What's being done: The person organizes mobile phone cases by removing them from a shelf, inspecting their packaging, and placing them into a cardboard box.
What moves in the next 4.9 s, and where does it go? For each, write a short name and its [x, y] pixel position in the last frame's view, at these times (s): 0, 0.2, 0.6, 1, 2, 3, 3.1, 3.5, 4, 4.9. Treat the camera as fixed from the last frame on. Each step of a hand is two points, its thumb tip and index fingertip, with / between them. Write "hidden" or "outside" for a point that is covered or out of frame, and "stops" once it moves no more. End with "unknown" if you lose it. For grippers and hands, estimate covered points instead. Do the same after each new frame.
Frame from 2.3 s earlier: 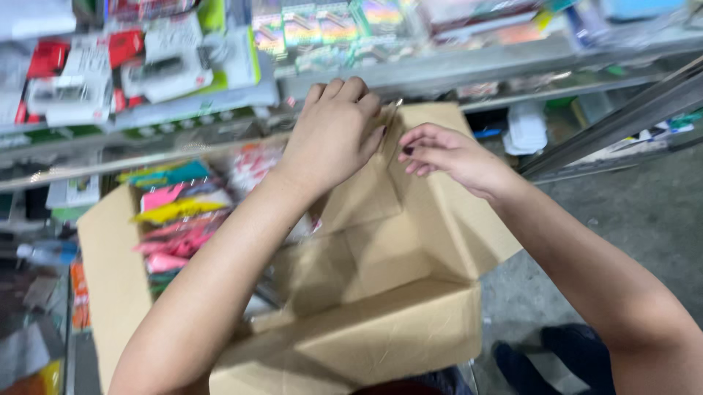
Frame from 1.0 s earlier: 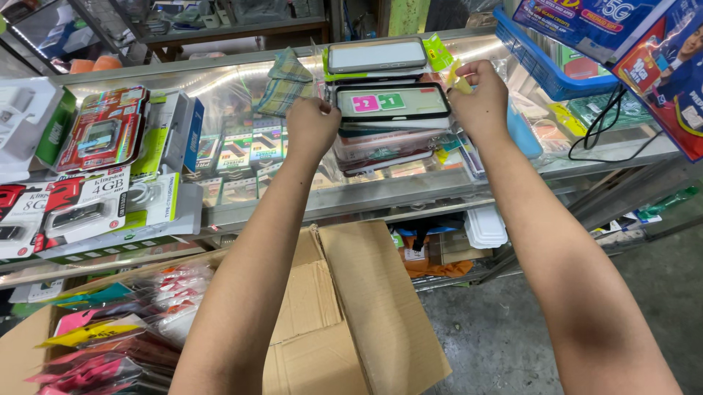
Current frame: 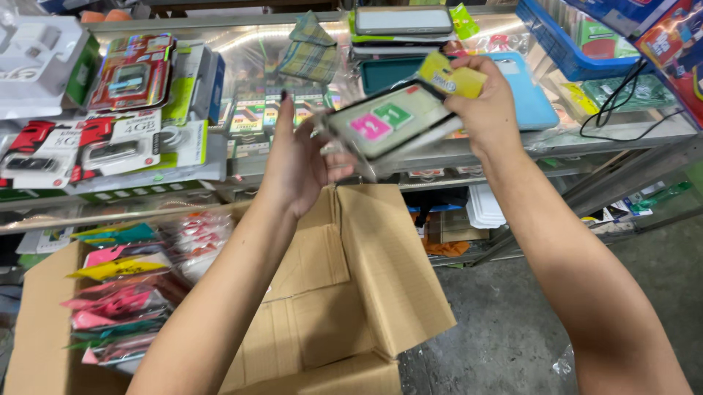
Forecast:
black-rimmed SpongeBob phone case: [388, 118] [349, 198] [284, 318] [237, 346] [224, 346] [230, 344] [226, 341] [227, 342] [231, 351] [298, 339]
clear plastic bag with yellow header: [402, 112] [357, 181] [286, 302] [227, 324] [220, 317] [226, 310] [222, 309] [215, 307] [201, 303] [231, 308]
white foam sheet: [437, 134] [404, 179] [326, 291] [258, 299] [253, 297] [260, 294] [256, 291] [247, 289] [248, 303] [249, 327]
left hand: [285, 101]/[333, 112] [253, 181]/[318, 194] [250, 317]/[274, 293] [212, 359]/[222, 321] [210, 356]/[224, 324] [234, 360]/[220, 326] [213, 353]/[224, 319] [204, 350]/[234, 320] [214, 367]/[242, 317] [238, 358]/[246, 321]
right hand: [445, 103]/[453, 65] [390, 145]/[389, 110] [301, 248]/[290, 218] [246, 319]/[259, 265] outside/[218, 352] [238, 378]/[245, 336] outside/[231, 346] outside/[224, 354] outside/[230, 358] [350, 385]/[282, 342]

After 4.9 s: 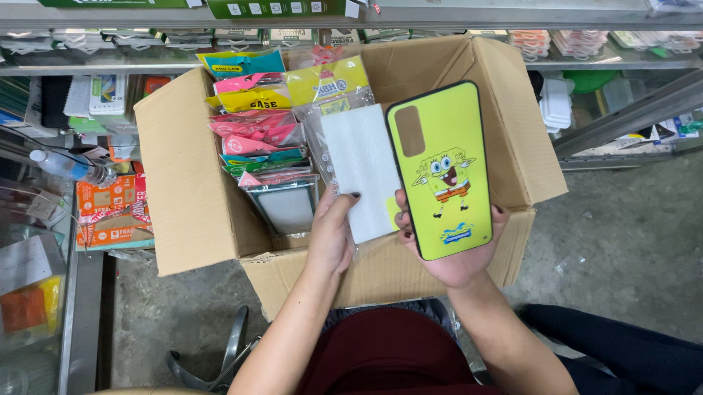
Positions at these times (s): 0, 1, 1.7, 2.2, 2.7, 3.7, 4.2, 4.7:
black-rimmed SpongeBob phone case: [442, 170] [365, 186] [346, 197] [338, 194] [345, 191] [345, 189] [352, 192] [350, 194]
clear plastic bag with yellow header: [347, 151] [356, 135] [366, 158] [360, 154] [381, 168] [389, 161] [395, 165] [392, 167]
white foam sheet: [364, 172] [392, 146] [386, 183] [415, 175] [439, 178] [350, 189] [354, 193] [348, 194]
left hand: [354, 199]/[357, 168] [356, 207]/[371, 184] [337, 203]/[350, 193] [328, 200]/[340, 191] [315, 181]/[343, 174] [311, 173]/[350, 166] [348, 194]/[365, 189] [344, 192]/[362, 188]
right hand: [500, 208]/[417, 177] [366, 249]/[381, 189] [396, 192]/[402, 175] [426, 177]/[429, 171] [443, 181]/[450, 160] [377, 219]/[385, 172] [376, 225]/[378, 180] [373, 223]/[370, 181]

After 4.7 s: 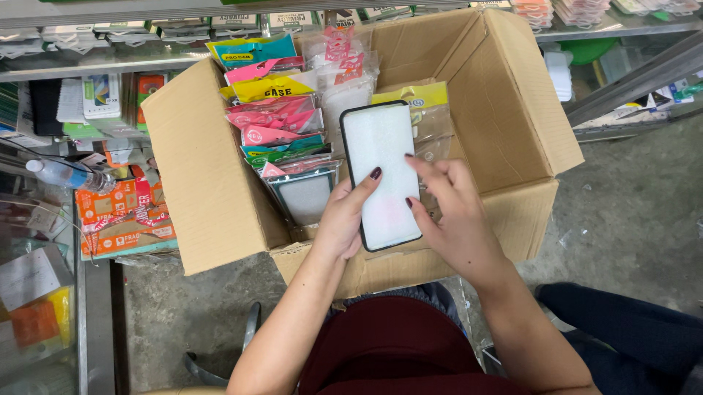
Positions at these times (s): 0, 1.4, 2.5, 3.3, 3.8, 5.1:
black-rimmed SpongeBob phone case: [381, 176] [399, 162] [410, 160] [507, 118] [433, 100] [451, 85]
clear plastic bag with yellow header: [423, 145] [401, 152] [409, 176] [363, 115] [377, 121] [386, 116]
white foam sheet: [382, 176] [399, 162] [410, 160] [516, 127] [434, 100] [451, 85]
left hand: [376, 174]/[391, 169] [393, 185]/[394, 163] [410, 213]/[402, 168] [373, 191]/[360, 147] [388, 212]/[383, 171] [379, 200]/[377, 193]
right hand: [412, 203]/[410, 159] [417, 187]/[418, 174] [427, 142]/[426, 137] [518, 118]/[489, 115] [454, 105]/[434, 96] [465, 86]/[459, 80]

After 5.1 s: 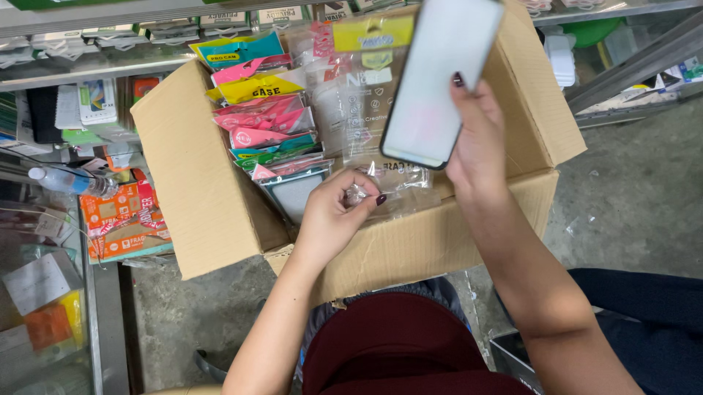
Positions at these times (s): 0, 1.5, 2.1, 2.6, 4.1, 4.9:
black-rimmed SpongeBob phone case: [442, 79] [425, 201] [413, 203] [389, 188] [388, 148] [352, 126]
clear plastic bag with yellow header: [376, 115] [390, 91] [376, 112] [335, 100] [383, 123] [344, 110]
white foam sheet: [442, 79] [425, 201] [413, 203] [389, 188] [388, 148] [352, 126]
left hand: [373, 202]/[370, 195] [395, 185]/[389, 177] [376, 176]/[346, 118] [364, 159]/[335, 104] [393, 194]/[383, 152] [364, 182]/[349, 127]
right hand: [457, 80]/[451, 73] [437, 198]/[430, 193] [432, 204]/[439, 198] [434, 258]/[447, 171] [418, 228]/[440, 172] [405, 232]/[408, 225]

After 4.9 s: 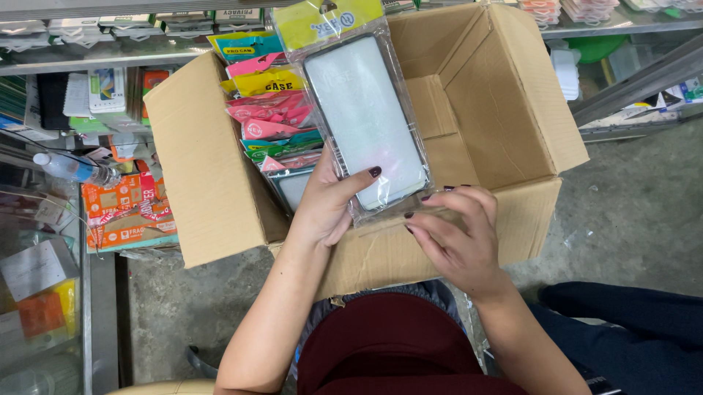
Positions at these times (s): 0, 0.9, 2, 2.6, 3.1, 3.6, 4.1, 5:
black-rimmed SpongeBob phone case: [365, 123] [381, 148] [386, 142] [376, 137] [375, 134] [381, 142] [378, 144] [398, 154]
clear plastic bag with yellow header: [358, 108] [377, 133] [380, 127] [368, 121] [368, 117] [377, 122] [371, 124] [394, 132]
white foam sheet: [365, 123] [381, 148] [386, 142] [376, 137] [375, 134] [381, 142] [378, 144] [398, 154]
left hand: [374, 177]/[361, 125] [386, 190]/[381, 143] [398, 219]/[384, 137] [392, 213]/[365, 132] [390, 211]/[363, 132] [389, 209]/[369, 132] [388, 207]/[370, 137] [393, 188]/[390, 142]
right hand: [411, 228]/[415, 220] [419, 218]/[426, 212] [424, 211]/[430, 207] [418, 218]/[421, 213] [410, 216]/[409, 203] [418, 217]/[417, 207] [423, 213]/[427, 206] [432, 196]/[435, 189]

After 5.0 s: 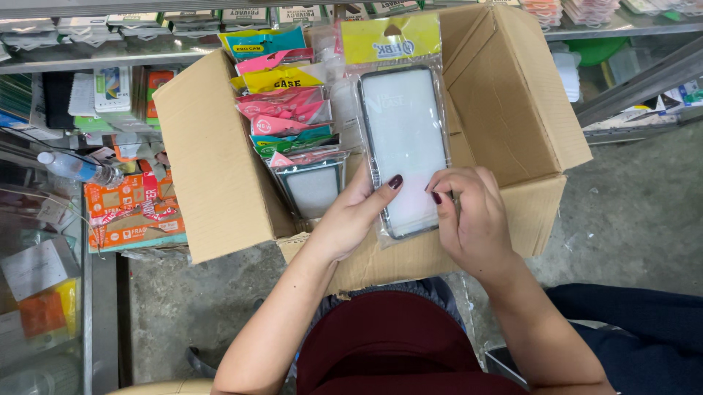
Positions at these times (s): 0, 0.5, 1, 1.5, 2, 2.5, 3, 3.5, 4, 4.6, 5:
black-rimmed SpongeBob phone case: [403, 151] [407, 152] [407, 143] [419, 108] [390, 114] [367, 123] [365, 115] [366, 113] [381, 107] hidden hidden
clear plastic bag with yellow header: [400, 129] [404, 130] [404, 118] [419, 88] [394, 105] [369, 117] [368, 107] [368, 105] [381, 103] hidden hidden
white foam sheet: [403, 151] [407, 152] [407, 143] [419, 108] [390, 116] [367, 124] [365, 117] [366, 114] [381, 107] hidden hidden
left hand: [398, 185]/[394, 140] [404, 194]/[398, 145] [399, 222]/[396, 153] [389, 149]/[378, 92] [377, 92]/[377, 82] [352, 83]/[356, 88] [347, 86]/[354, 70] [354, 79]/[356, 61] [448, 21]/[442, 14] outside outside
right hand: [437, 193]/[441, 186] [426, 188]/[428, 176] [423, 200]/[426, 160] [439, 153]/[432, 139] [403, 144]/[411, 143] [376, 144]/[381, 143] [374, 143]/[391, 143] [383, 150]/[394, 148] [473, 71]/[470, 70] outside outside

